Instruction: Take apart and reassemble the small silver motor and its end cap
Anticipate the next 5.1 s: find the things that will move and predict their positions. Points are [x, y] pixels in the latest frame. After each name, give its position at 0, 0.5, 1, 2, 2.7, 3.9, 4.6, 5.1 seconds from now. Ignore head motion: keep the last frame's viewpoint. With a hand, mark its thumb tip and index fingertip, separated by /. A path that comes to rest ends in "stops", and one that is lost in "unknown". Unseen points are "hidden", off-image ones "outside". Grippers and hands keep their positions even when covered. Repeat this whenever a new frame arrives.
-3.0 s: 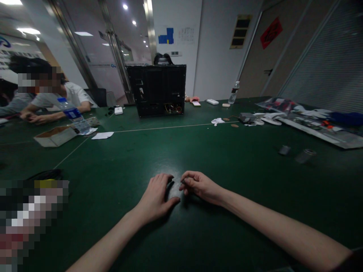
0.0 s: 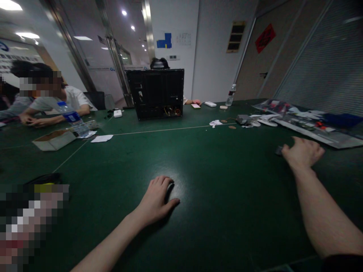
small silver motor with end cap: [279, 150] [261, 145] [243, 139] [183, 185] [182, 191] [180, 194] stops
left hand: [179, 200]/[177, 184] [179, 199]/[176, 185] [179, 200]/[176, 186] [179, 199]/[177, 184] [180, 199]/[179, 189] [175, 201]/[179, 194] stops
right hand: [287, 146]/[295, 140] [276, 151]/[278, 149] [243, 140]/[242, 136] [186, 194]/[179, 179] [182, 201]/[178, 191] [185, 203]/[178, 191] stops

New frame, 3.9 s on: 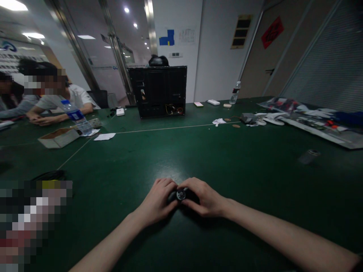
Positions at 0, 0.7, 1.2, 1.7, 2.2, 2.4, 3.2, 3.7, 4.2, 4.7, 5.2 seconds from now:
small silver motor with end cap: [181, 195] [181, 195] [181, 195] [181, 195] [181, 195] [181, 195] [182, 188] [182, 187] stops
left hand: [176, 201]/[180, 194] [177, 201]/[181, 194] [178, 201]/[181, 195] [178, 201]/[181, 195] [177, 200]/[180, 195] [177, 200]/[181, 194] [180, 198]/[182, 192] [180, 198]/[180, 193] [181, 199]/[181, 191] [180, 198]/[181, 190] [181, 195]/[180, 190]
right hand: [186, 204]/[179, 192] [189, 203]/[178, 191] [189, 203]/[178, 191] [189, 202]/[178, 192] [188, 202]/[178, 192] [188, 201]/[178, 191] [188, 199]/[179, 185] stops

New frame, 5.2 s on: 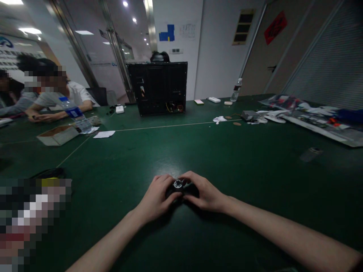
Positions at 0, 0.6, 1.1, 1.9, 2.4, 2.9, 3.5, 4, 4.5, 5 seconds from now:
small silver motor with end cap: [179, 184] [181, 186] [182, 185] [183, 188] [186, 190] [187, 185] [185, 192] [185, 186] [186, 190] [182, 189]
left hand: [180, 193]/[179, 188] [182, 195]/[182, 189] [180, 193]/[181, 194] [179, 193]/[180, 194] [181, 200]/[181, 189] [178, 201]/[183, 183] [178, 195]/[185, 186] [172, 192]/[180, 182] [175, 186]/[179, 186] [182, 195]/[179, 189]
right hand: [186, 198]/[178, 181] [187, 199]/[176, 182] [185, 200]/[178, 179] [185, 203]/[178, 185] [185, 208]/[178, 181] [184, 201]/[181, 178] [187, 202]/[179, 184] [184, 201]/[183, 177] [186, 202]/[183, 177] [185, 198]/[179, 183]

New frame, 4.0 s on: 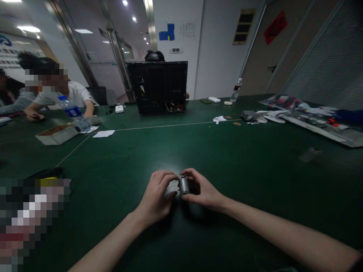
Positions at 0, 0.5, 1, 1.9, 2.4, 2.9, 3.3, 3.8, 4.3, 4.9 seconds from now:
small silver motor with end cap: [184, 186] [184, 190] [180, 189] [177, 187] [175, 186] [177, 187] [203, 154] [286, 140] [284, 144] [283, 147]
left hand: [171, 191]/[179, 182] [174, 186]/[178, 186] [181, 195]/[178, 189] [177, 194]/[177, 188] [176, 193]/[176, 187] [179, 196]/[176, 181] stops
right hand: [183, 201]/[182, 177] [185, 202]/[182, 177] [184, 198]/[178, 183] [186, 182]/[182, 181] [186, 189]/[183, 185] [182, 195]/[175, 182] [200, 159]/[199, 151] [279, 141]/[286, 142] [278, 146]/[286, 143] [200, 167]/[196, 161]

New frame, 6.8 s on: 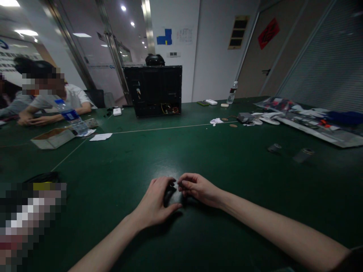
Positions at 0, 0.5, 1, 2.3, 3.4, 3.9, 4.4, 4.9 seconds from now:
tiny metal motor part: [179, 184] [178, 188] [176, 190] [178, 189] hidden hidden hidden hidden
right hand: [183, 184]/[179, 184] [181, 194]/[177, 187] [181, 192]/[174, 188] [182, 196]/[177, 188] [280, 138]/[277, 136] [286, 144]/[285, 142] [283, 144]/[282, 142] [282, 145]/[282, 142]

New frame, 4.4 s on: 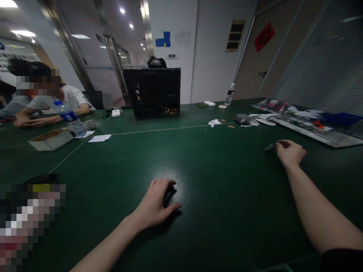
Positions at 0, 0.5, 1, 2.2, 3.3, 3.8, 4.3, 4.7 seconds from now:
larger silver cylindrical motor housing: hidden hidden hidden [189, 174] [177, 190] [177, 188] stops
left hand: [180, 205]/[178, 185] [180, 206]/[178, 186] [180, 206]/[178, 187] [178, 200]/[176, 183] [177, 203]/[176, 181] [174, 199]/[172, 183] [177, 200]/[173, 185] [177, 199]/[173, 178]
right hand: [278, 145]/[278, 143] [278, 145]/[277, 143] [282, 143]/[287, 139] [191, 179]/[183, 169] [179, 192]/[177, 179] [183, 203]/[175, 180] [182, 195]/[175, 179] [182, 203]/[176, 175]

